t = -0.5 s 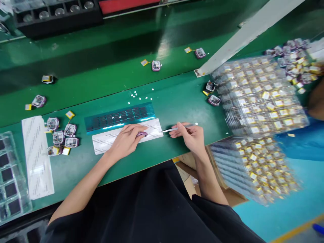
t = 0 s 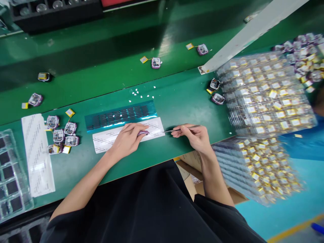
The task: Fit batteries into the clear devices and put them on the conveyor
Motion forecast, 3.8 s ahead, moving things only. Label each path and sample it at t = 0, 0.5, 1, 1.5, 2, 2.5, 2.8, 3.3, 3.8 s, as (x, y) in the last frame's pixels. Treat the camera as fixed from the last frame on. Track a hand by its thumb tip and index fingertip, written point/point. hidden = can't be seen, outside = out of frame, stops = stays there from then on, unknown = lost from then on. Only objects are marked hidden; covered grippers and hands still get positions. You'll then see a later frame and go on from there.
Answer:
small clear and purple device: (143, 133) (136, 131) (138, 131) (138, 132) (139, 132) (142, 117) (142, 118) (103, 105) (106, 110)
metal tweezers: (182, 129) (182, 124) (160, 121) (160, 123) (175, 119) (163, 104) (161, 103) (143, 109) (134, 128)
left hand: (144, 133)/(147, 129) (140, 131)/(142, 128) (142, 136)/(144, 124) (142, 137)/(144, 124) (139, 132)/(145, 126) (140, 116)/(143, 114) (141, 117)/(144, 117) (103, 104)/(106, 105) (108, 111)/(102, 116)
right hand: (179, 127)/(173, 130) (180, 120)/(171, 124) (156, 116)/(150, 125) (155, 118)/(150, 126) (168, 115)/(158, 117) (157, 102)/(153, 107) (156, 103)/(149, 102) (139, 107)/(129, 102) (129, 127)/(120, 128)

